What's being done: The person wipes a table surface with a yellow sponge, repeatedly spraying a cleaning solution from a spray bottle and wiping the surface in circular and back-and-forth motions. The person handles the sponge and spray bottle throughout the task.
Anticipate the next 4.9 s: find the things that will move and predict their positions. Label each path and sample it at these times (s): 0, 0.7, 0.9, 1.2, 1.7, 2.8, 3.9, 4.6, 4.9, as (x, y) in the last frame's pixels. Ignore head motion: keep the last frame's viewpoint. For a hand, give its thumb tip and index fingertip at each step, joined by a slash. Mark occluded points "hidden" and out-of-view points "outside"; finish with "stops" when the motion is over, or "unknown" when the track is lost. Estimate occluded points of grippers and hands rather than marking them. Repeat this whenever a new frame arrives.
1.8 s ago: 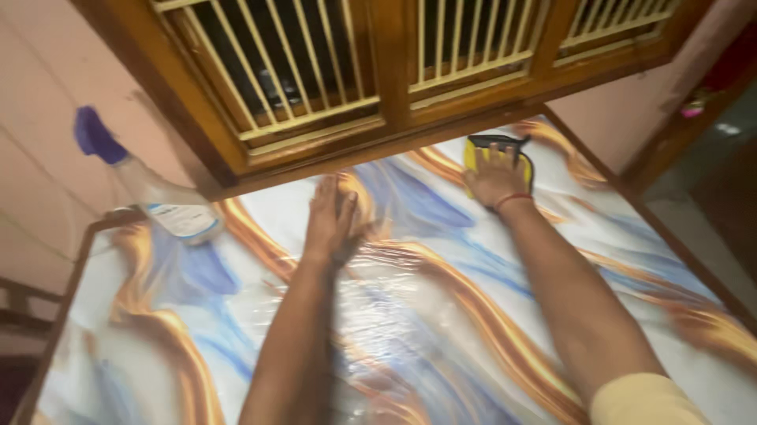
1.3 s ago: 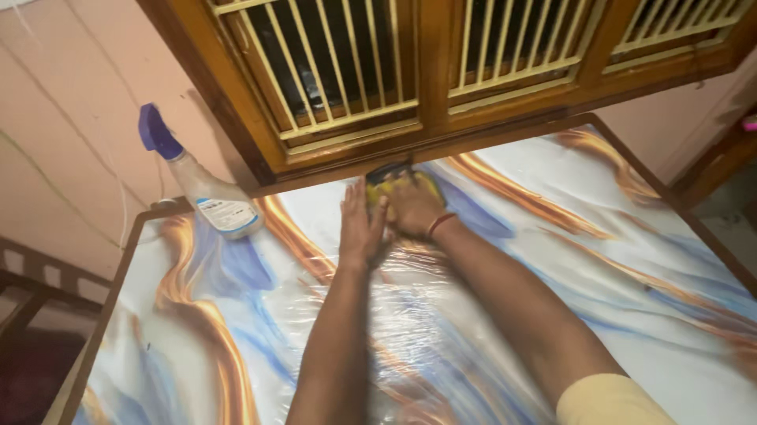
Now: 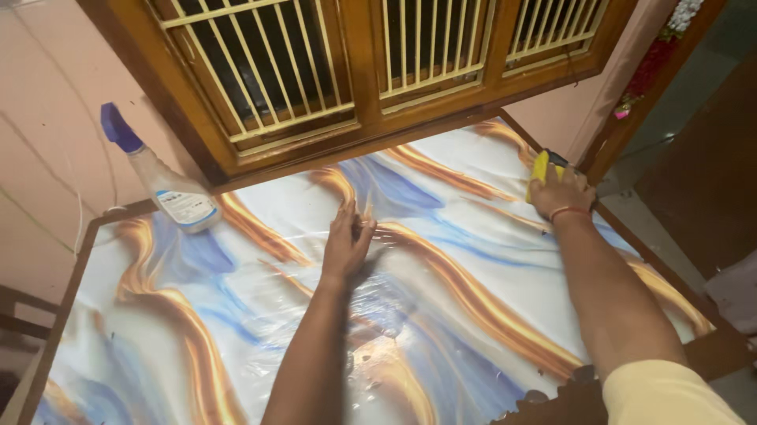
yellow and dark grey sponge cloth: (554, 178) (429, 223) (379, 244) (371, 280) (483, 216) (590, 236) (469, 305) (626, 237) (615, 276)
left hand: (374, 223)/(352, 197) (366, 220)/(349, 202) (357, 229)/(339, 208) (349, 246)/(329, 224) (390, 278)/(362, 238) (390, 282)/(375, 241) (424, 317)/(410, 284) (432, 331)/(414, 291) (435, 331)/(416, 290)
right hand: (537, 181)/(550, 163) (397, 237)/(408, 211) (353, 272)/(353, 240) (361, 318)/(348, 285) (466, 229)/(471, 205) (560, 241)/(572, 216) (469, 337)/(466, 300) (605, 242)/(625, 218) (580, 282)/(599, 266)

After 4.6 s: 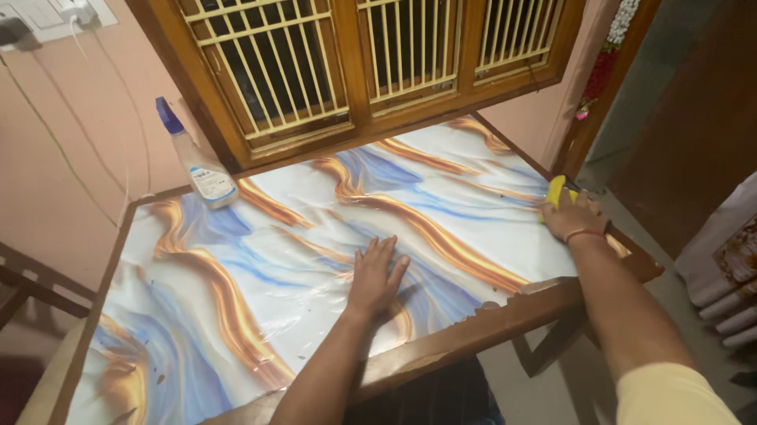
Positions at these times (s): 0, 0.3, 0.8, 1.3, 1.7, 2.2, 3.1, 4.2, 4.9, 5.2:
yellow and dark grey sponge cloth: (565, 201) (552, 226) (451, 273) (568, 220) (606, 237) (508, 287) (428, 235) (393, 262) (284, 251) (272, 256)
left hand: (406, 260)/(393, 236) (408, 260)/(395, 235) (410, 268)/(398, 239) (411, 269)/(399, 241) (411, 269)/(399, 239) (413, 268)/(400, 240) (333, 237)/(341, 223) (414, 265)/(398, 242) (296, 247)/(273, 230) (294, 245)/(266, 235)
right hand: (548, 204)/(565, 188) (525, 232)/(542, 222) (443, 297)/(441, 266) (546, 231)/(557, 209) (582, 246)/(600, 227) (486, 311)/(495, 277) (413, 255)/(412, 229) (420, 227)/(418, 218) (417, 232)/(414, 222) (416, 233)/(413, 224)

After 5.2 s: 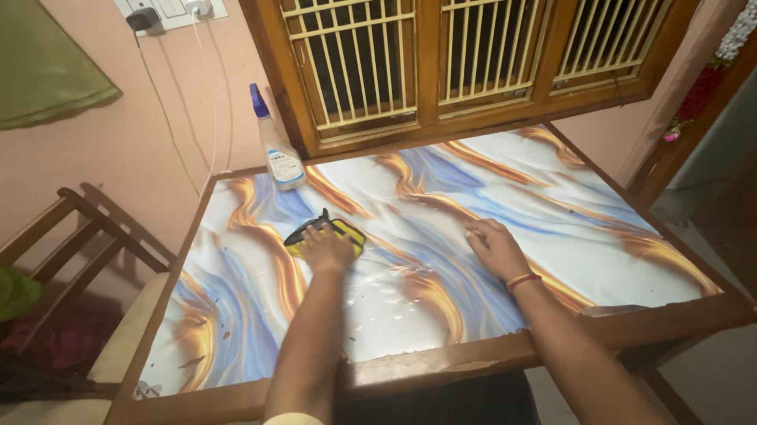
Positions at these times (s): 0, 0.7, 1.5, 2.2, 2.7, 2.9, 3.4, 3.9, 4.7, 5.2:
yellow and dark grey sponge cloth: (325, 241) (452, 270) (208, 285) (423, 243) (378, 255) (365, 241) (412, 243) (366, 230) (206, 282) (362, 264)
left hand: (347, 233)/(322, 221) (482, 291)/(471, 258) (226, 275)/(190, 272) (442, 256)/(429, 228) (393, 265)/(380, 240) (381, 240)/(360, 221) (440, 249)/(443, 234) (380, 242)/(383, 226) (237, 262)/(223, 254) (380, 260)/(384, 242)
right hand: (469, 235)/(466, 226) (473, 231)/(471, 226) (469, 234)/(467, 226) (472, 234)/(470, 224) (469, 237)/(466, 228) (467, 237)/(465, 231) (468, 238)/(465, 228) (466, 247)/(466, 240) stops

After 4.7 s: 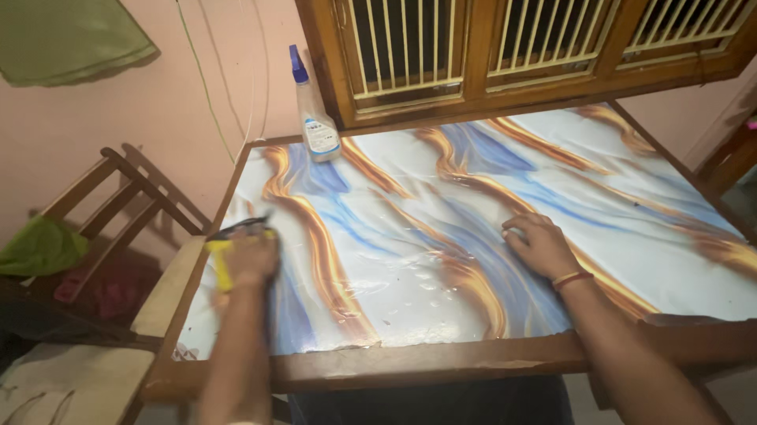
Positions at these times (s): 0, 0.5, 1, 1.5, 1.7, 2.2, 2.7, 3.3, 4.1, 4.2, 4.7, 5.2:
yellow and dark grey sponge cloth: (240, 250) (397, 244) (257, 247) (229, 235) (276, 211) (436, 190) (428, 214) (402, 172) (403, 182) (403, 193) (396, 220) (289, 211)
left hand: (271, 233)/(257, 224) (416, 241)/(421, 223) (275, 236)/(266, 224) (249, 221)/(231, 209) (293, 203)/(284, 188) (458, 200)/(461, 184) (444, 224)/(447, 200) (419, 165)/(410, 149) (422, 180)/(413, 162) (423, 193)/(415, 173) (417, 223)/(411, 201) (305, 205)/(292, 190)
right hand: (508, 236)/(506, 229) (509, 234)/(507, 227) (510, 234)/(507, 226) (503, 199)/(504, 190) (500, 200)/(500, 191) (499, 203)/(499, 193) (502, 201)/(501, 192) (499, 204)/(498, 192) (496, 208)/(497, 195) stops

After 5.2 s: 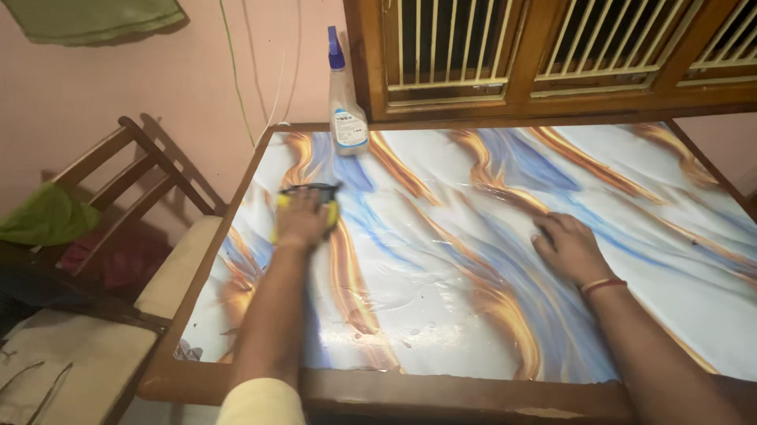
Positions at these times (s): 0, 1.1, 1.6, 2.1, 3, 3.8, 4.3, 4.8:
yellow and dark grey sponge cloth: (306, 211) (265, 225) (337, 212) (264, 189) (336, 222) (484, 240) (564, 218) outside
left hand: (325, 207)/(312, 189) (294, 212)/(277, 196) (358, 214)/(345, 189) (284, 180)/(265, 164) (363, 223)/(342, 196) (444, 205)/(441, 189) (446, 213)/(440, 190) (455, 217)/(448, 192)
right hand: (535, 238)/(538, 219) (532, 237)/(535, 216) (531, 238)/(534, 217) (530, 234)/(536, 216) (529, 232)/(535, 216) (456, 248)/(455, 224) (523, 227)/(534, 197) (725, 234)/outside

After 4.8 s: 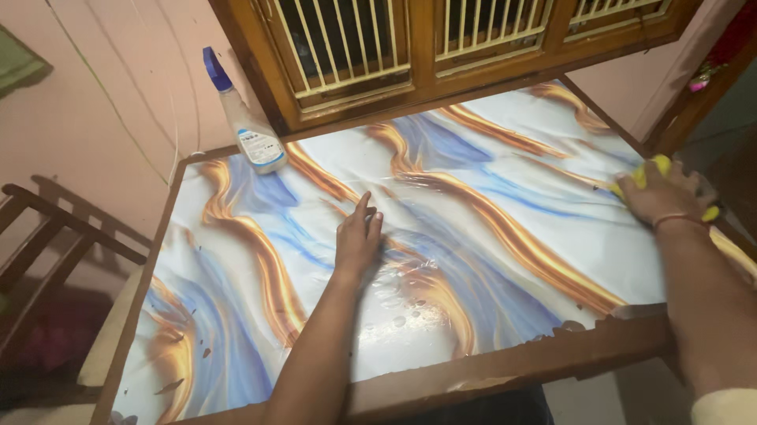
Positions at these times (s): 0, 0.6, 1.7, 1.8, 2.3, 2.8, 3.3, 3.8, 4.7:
yellow and dark grey sponge cloth: (662, 189) (569, 211) (637, 216) (665, 221) (719, 252) (577, 289) (402, 315) (324, 347) (231, 306)
left hand: (379, 215)/(369, 192) (381, 216)/(370, 193) (371, 213)/(361, 192) (369, 211)/(359, 192) (371, 226)/(360, 203) (351, 264)/(338, 235) (416, 318)/(405, 278) (347, 363)/(335, 322) (259, 302)/(248, 278)
right hand: (618, 178)/(646, 163) (520, 206)/(550, 192) (601, 220)/(610, 192) (625, 220)/(635, 195) (682, 245)/(713, 230) (542, 314)/(548, 271) (378, 333)/(385, 279) (435, 252)/(431, 229) (424, 260)/(422, 240)

